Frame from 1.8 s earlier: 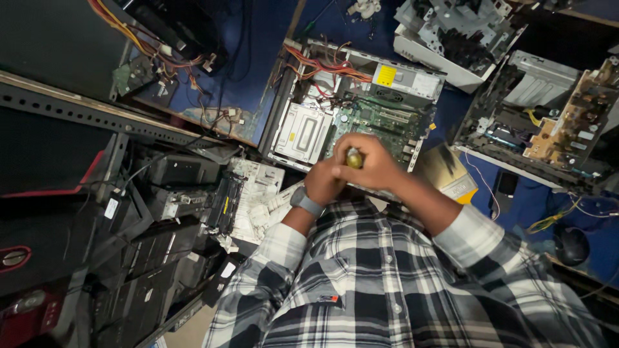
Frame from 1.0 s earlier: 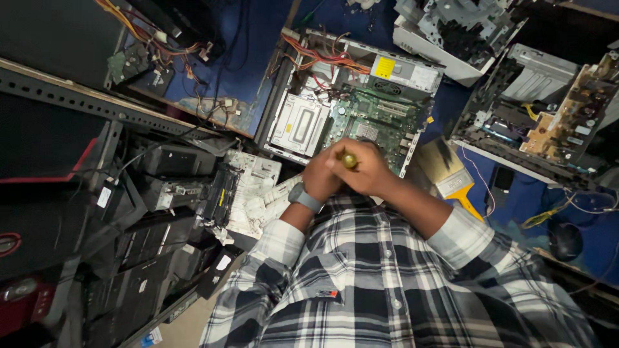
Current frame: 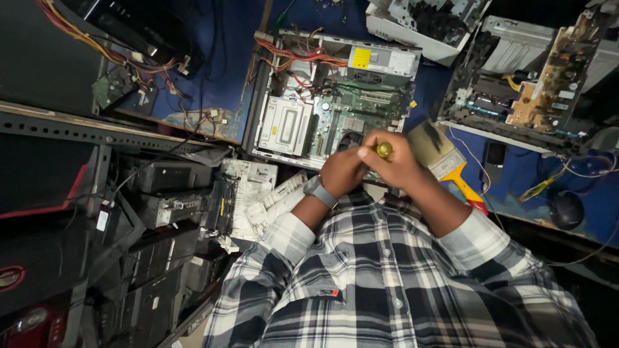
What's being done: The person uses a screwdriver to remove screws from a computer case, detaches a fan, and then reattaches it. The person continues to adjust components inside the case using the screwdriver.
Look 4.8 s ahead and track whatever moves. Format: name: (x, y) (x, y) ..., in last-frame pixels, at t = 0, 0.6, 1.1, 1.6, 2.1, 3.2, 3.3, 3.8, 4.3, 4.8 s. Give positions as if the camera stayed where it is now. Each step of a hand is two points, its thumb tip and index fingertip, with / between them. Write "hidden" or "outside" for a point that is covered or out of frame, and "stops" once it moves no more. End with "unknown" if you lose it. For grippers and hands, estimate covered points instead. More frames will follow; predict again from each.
yellow-handled screwdriver: (384, 150) (385, 158) (391, 159) (396, 175) (400, 193) (402, 168) (403, 164) (396, 192) (397, 183) (395, 172)
left hand: (370, 164)/(368, 156) (368, 171)/(371, 155) (369, 168)/(377, 158) (372, 179)/(379, 173) (376, 181)/(380, 174) (372, 176)/(383, 170) (372, 172)/(383, 166) (374, 186)/(385, 181) (375, 179)/(386, 175) (370, 174)/(379, 168)
right hand: (361, 150)/(368, 152) (365, 164)/(373, 168) (364, 159)/(376, 151) (373, 176)/(393, 182) (371, 186)/(384, 187) (373, 177)/(390, 176) (368, 167)/(380, 165) (369, 202)/(391, 196) (352, 191)/(378, 176) (360, 178)/(376, 167)

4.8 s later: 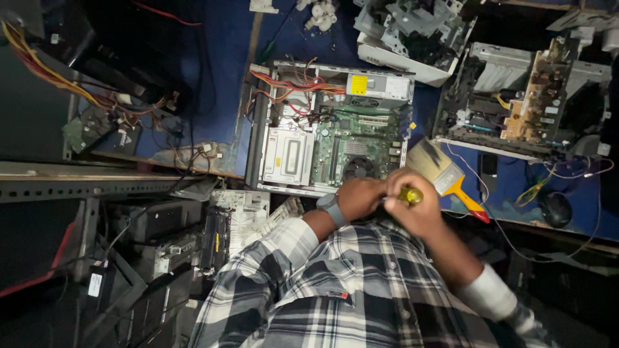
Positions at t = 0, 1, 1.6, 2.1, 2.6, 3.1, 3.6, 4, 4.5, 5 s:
yellow-handled screwdriver: (412, 195) (407, 213) (409, 191) (405, 191) (417, 209) (399, 185) (415, 197) (409, 205) (409, 195) (408, 204)
right hand: (387, 208)/(400, 195) (377, 214)/(395, 211) (388, 218)/(409, 186) (384, 208)/(403, 202) (382, 209)/(400, 206) (378, 202)/(387, 188) (386, 209)/(412, 203) (380, 219)/(395, 204) (383, 207)/(397, 197) (385, 218)/(407, 209)

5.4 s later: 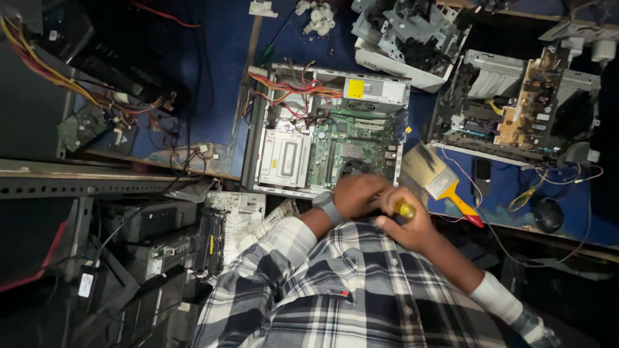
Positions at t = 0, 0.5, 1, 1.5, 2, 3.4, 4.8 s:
yellow-handled screwdriver: (405, 210) (400, 192) (401, 190) (401, 194) (375, 173) (326, 149) (351, 156)
black CPU cooling fan: (354, 169) (354, 169) (354, 169) (354, 169) hidden (418, 170) (476, 106)
left hand: (386, 205)/(391, 190) (383, 197)/(381, 186) (380, 193)/(379, 183) (383, 198)/(384, 186) (380, 191)/(382, 183) (321, 180)/(323, 167) (333, 183)/(335, 174)
right hand: (379, 221)/(390, 211) (379, 195)/(395, 182) (388, 197)/(390, 165) (392, 206)/(386, 171) (408, 194)/(407, 156) (421, 182)/(436, 156) (448, 113)/(510, 89)

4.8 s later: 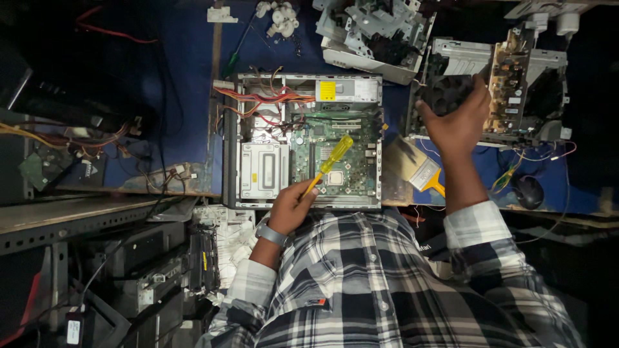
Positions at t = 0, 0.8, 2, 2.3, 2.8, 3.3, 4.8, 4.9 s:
yellow-handled screwdriver: (331, 160) (339, 166) (380, 180) (377, 183) (381, 180) (386, 192) (378, 202) (372, 200)
left hand: (316, 191)/(317, 180) (317, 194)/(319, 183) (375, 195)/(373, 188) (371, 195)/(372, 187) (373, 193)/(375, 184) (371, 198)/(371, 186) (372, 205)/(374, 195) (375, 203)/(372, 193)
right hand: (422, 106)/(479, 77) (419, 123)/(458, 101) (386, 195)/(379, 173) (384, 197)/(380, 176) (387, 195)/(381, 176) (381, 217)/(384, 188) (388, 216)/(393, 199) (395, 217)/(393, 196)

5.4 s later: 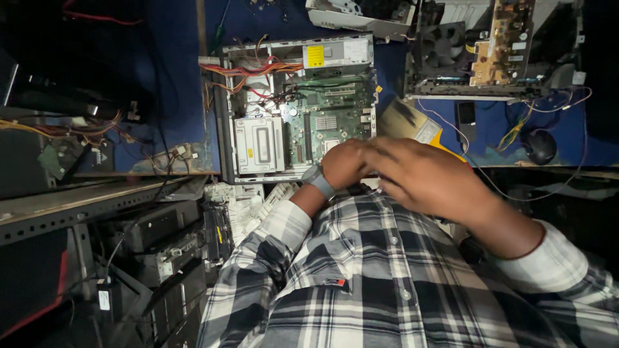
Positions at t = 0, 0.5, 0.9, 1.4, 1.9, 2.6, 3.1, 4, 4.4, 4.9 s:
yellow-handled screwdriver: (370, 163) (377, 161) (375, 163) (371, 163) (368, 162) (282, 172) (271, 174) (265, 182) (266, 186) (263, 186)
paintbrush with yellow and red handle: (427, 131) (427, 131) (427, 131) (427, 131) (427, 131) (427, 131) (427, 131) (446, 128) (441, 132) (441, 132)
left hand: (374, 167)/(378, 155) (375, 168)/(378, 159) (376, 168)/(373, 157) (371, 168)/(373, 161) (368, 167)/(370, 162) (337, 169)/(339, 165) (323, 169)/(324, 165) (310, 172)/(310, 170) (310, 178)/(311, 175) (298, 171)/(299, 167)
right hand: (381, 182)/(371, 157) (382, 185)/(365, 162) (376, 181)/(369, 147) (380, 187)/(365, 157) (408, 167)/(397, 139) (380, 155)/(366, 163) (390, 162)/(387, 160) (417, 153)/(416, 142) (388, 131)/(389, 124) (387, 124)/(388, 116)

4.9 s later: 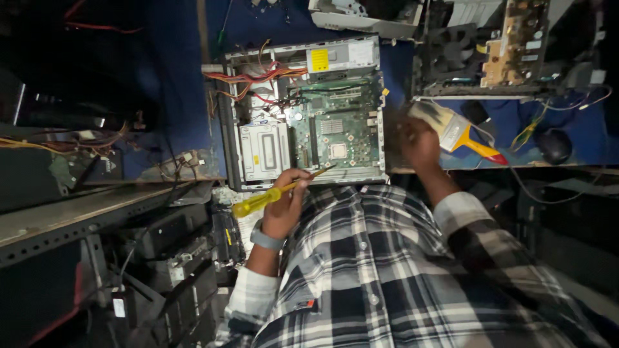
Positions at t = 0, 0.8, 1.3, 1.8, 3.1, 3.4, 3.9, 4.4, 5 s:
yellow-handled screwdriver: (271, 196) (316, 161) (320, 161) (321, 162) (330, 186) (320, 178) hidden hidden (321, 181)
left hand: (306, 180)/(307, 175) (322, 172)/(321, 165) (323, 172)/(320, 164) (323, 172)/(321, 164) (328, 190)/(331, 175) (323, 183)/(323, 176) (322, 179)/(324, 169) (326, 180)/(326, 170) (328, 178)/(326, 170)
right hand: (395, 127)/(397, 118) (308, 177)/(298, 157) (310, 177)/(300, 156) (309, 180)/(299, 158) (305, 197)/(324, 195) (295, 202)/(309, 196) (310, 213)/(294, 183) (308, 208)/(307, 188) (319, 213)/(307, 180)

